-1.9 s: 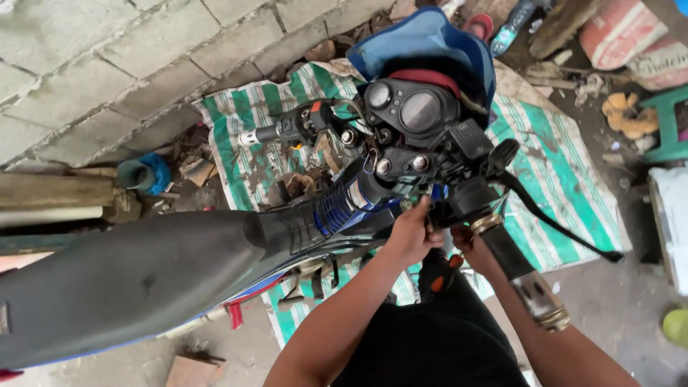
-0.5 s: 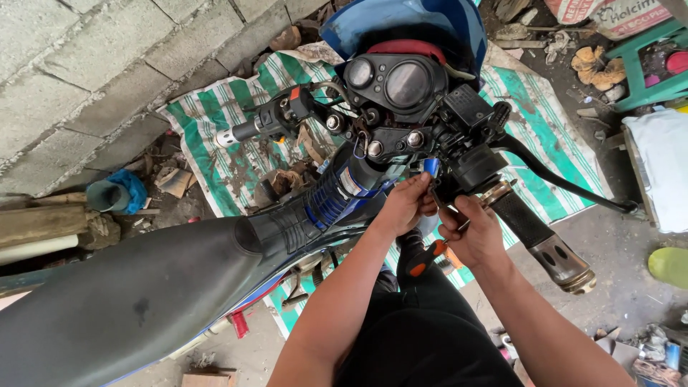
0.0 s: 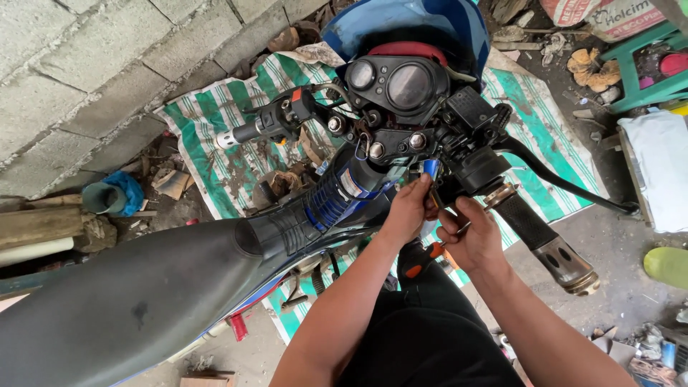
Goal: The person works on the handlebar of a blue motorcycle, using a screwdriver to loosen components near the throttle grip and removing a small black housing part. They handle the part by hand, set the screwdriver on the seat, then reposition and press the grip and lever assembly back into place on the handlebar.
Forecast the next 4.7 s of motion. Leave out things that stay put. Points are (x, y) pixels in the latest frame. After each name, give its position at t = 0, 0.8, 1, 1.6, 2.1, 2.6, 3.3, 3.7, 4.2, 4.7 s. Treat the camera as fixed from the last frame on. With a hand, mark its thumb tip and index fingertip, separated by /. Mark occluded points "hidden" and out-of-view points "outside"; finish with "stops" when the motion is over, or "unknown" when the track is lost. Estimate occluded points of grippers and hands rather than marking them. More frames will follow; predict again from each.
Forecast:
orange and black screwdriver: (445, 243) (448, 240) (450, 238) (460, 232) (453, 241) (447, 239) (449, 242) (443, 239) stops
left hand: (429, 175)/(432, 190) (398, 185)/(407, 198) (398, 194)/(407, 205) (432, 222)/(430, 219) (428, 200)/(430, 191) (444, 186)/(448, 176) (445, 192)/(444, 193) (441, 176)/(441, 190) (448, 189)/(451, 185) (449, 189)/(455, 189)
right hand: (456, 200)/(466, 215) (463, 200)/(468, 209) (463, 201)/(468, 208) (468, 192)/(466, 203) (468, 188)/(459, 204) (460, 187)/(438, 207) (459, 193)/(445, 206) stops

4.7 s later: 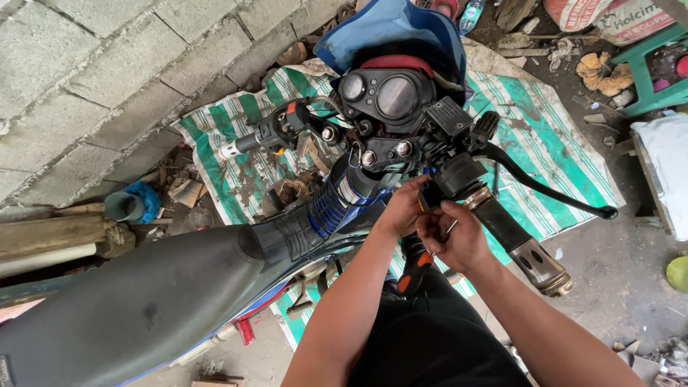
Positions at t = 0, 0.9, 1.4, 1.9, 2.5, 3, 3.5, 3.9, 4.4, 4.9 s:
left hand: (439, 197)/(444, 197) (434, 203)/(436, 204) (436, 193)/(442, 192) (427, 194)/(428, 197) (426, 191)/(426, 199) (428, 181)/(422, 200) (413, 180)/(406, 200) (418, 188)/(400, 203) (410, 181)/(415, 190) (417, 191)/(420, 196)
right hand: (446, 202)/(436, 210) (446, 197)/(437, 211) (445, 194)/(445, 218) (442, 194)/(440, 215) (442, 197)/(432, 221) (439, 197)/(419, 217) (430, 197)/(410, 210) (429, 198)/(411, 211) (431, 196)/(412, 208) (433, 198)/(417, 212)

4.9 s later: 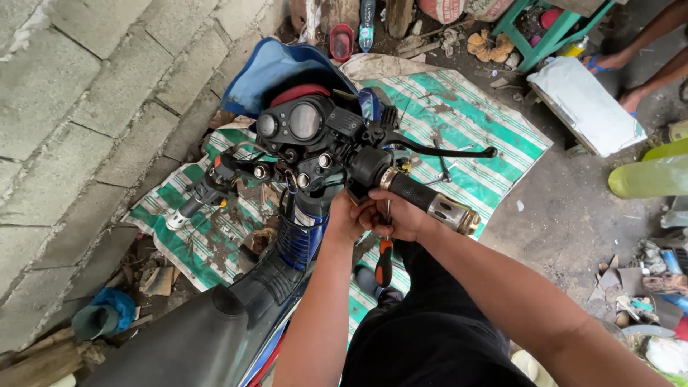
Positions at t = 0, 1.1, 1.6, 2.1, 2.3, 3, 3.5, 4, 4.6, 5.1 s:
orange and black screwdriver: (387, 234) (395, 238) (398, 230) (393, 230) (392, 229) (394, 230) (418, 273) (417, 303) (500, 251) (526, 274)
small metal screw: hidden hidden hidden hidden hidden (363, 218) (379, 259) (394, 296) hidden hidden
left hand: (361, 191)/(364, 194) (363, 199)/(368, 198) (371, 186)/(380, 196) (362, 182)/(366, 182) (365, 186)/(366, 189) (355, 197)/(360, 204) (367, 269)/(369, 271) (399, 302)/(392, 305) (387, 307)/(390, 306) outside
right hand: (369, 189)/(362, 207) (377, 195)/(368, 215) (375, 190)/(373, 209) (376, 188)/(369, 213) (376, 188)/(368, 213) (380, 187)/(364, 209) (398, 248)/(386, 260) (389, 281)/(394, 294) (493, 217)/(484, 224) (500, 236)/(503, 252)

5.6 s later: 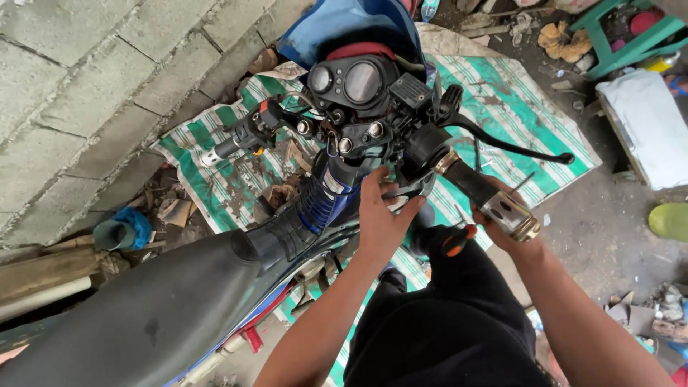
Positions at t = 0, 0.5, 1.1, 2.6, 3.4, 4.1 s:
orange and black screwdriver: (480, 220) (457, 174) hidden (460, 186) (573, 29) outside
left hand: (422, 197)/(386, 169) (435, 167)/(410, 153) (429, 180)/(408, 161) (436, 167)/(419, 153) (438, 165)/(427, 146) (442, 168)/(433, 153)
right hand: (486, 201)/(483, 188) (448, 159)/(438, 146) (445, 167)/(426, 161) (447, 162)/(437, 152) outside outside

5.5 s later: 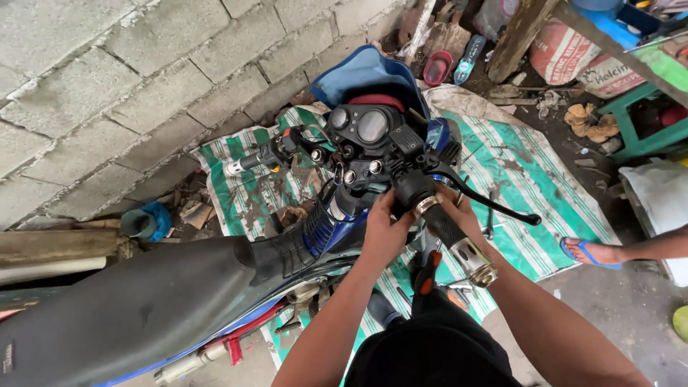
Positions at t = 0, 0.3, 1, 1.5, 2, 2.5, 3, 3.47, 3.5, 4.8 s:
orange and black screwdriver: (440, 245) (429, 258) (428, 257) (429, 256) (428, 257) (431, 256) (431, 254) (437, 291) (438, 291) (443, 274)
left hand: (412, 209)/(406, 186) (408, 208)/(403, 190) (414, 204)/(402, 183) (416, 204)/(402, 184) (416, 204)/(404, 184) (418, 205)/(405, 185) (416, 204)/(404, 183) (442, 281)/(434, 289) (444, 286)/(437, 292) (446, 260)/(448, 270)
right hand: (435, 193)/(438, 196) (428, 217)/(420, 222) (413, 208)/(424, 221) (413, 209)/(423, 221) (414, 209)/(424, 221) (416, 209)/(426, 221) (418, 208)/(424, 217) (441, 223)/(431, 229) (443, 227)/(435, 234) (461, 278)/(453, 285)

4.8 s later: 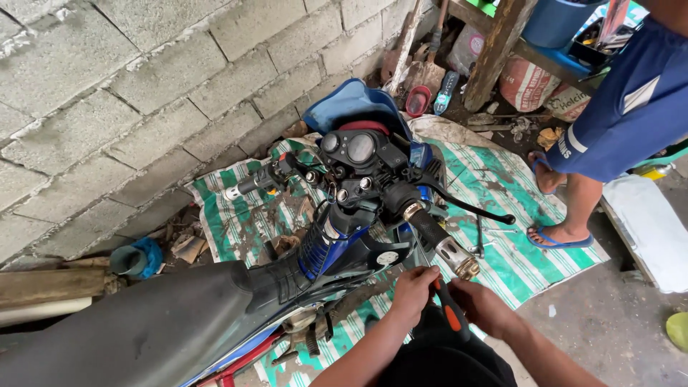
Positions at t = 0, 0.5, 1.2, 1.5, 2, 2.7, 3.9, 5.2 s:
orange and black screwdriver: (436, 282) (450, 286) (467, 274) (443, 218) (433, 186) (424, 194) (442, 216) (353, 270)
black plastic switch housing: (400, 198) (400, 198) (400, 198) (400, 198) (400, 198) (401, 184) (436, 193) (364, 292)
left hand: (438, 267)/(440, 278) (433, 282)/(448, 288) (410, 269)/(414, 281) (386, 215)/(381, 207) (408, 220)/(395, 212) (404, 199)/(387, 198) (402, 214)/(392, 203) (323, 303)/(340, 299)
right hand: (454, 285)/(446, 292) (432, 299)/(432, 304) (439, 294)/(437, 289) (427, 221)/(419, 218) (402, 219)/(397, 214) (409, 191)/(409, 184) (432, 212)/(434, 224) (370, 314)/(368, 283)

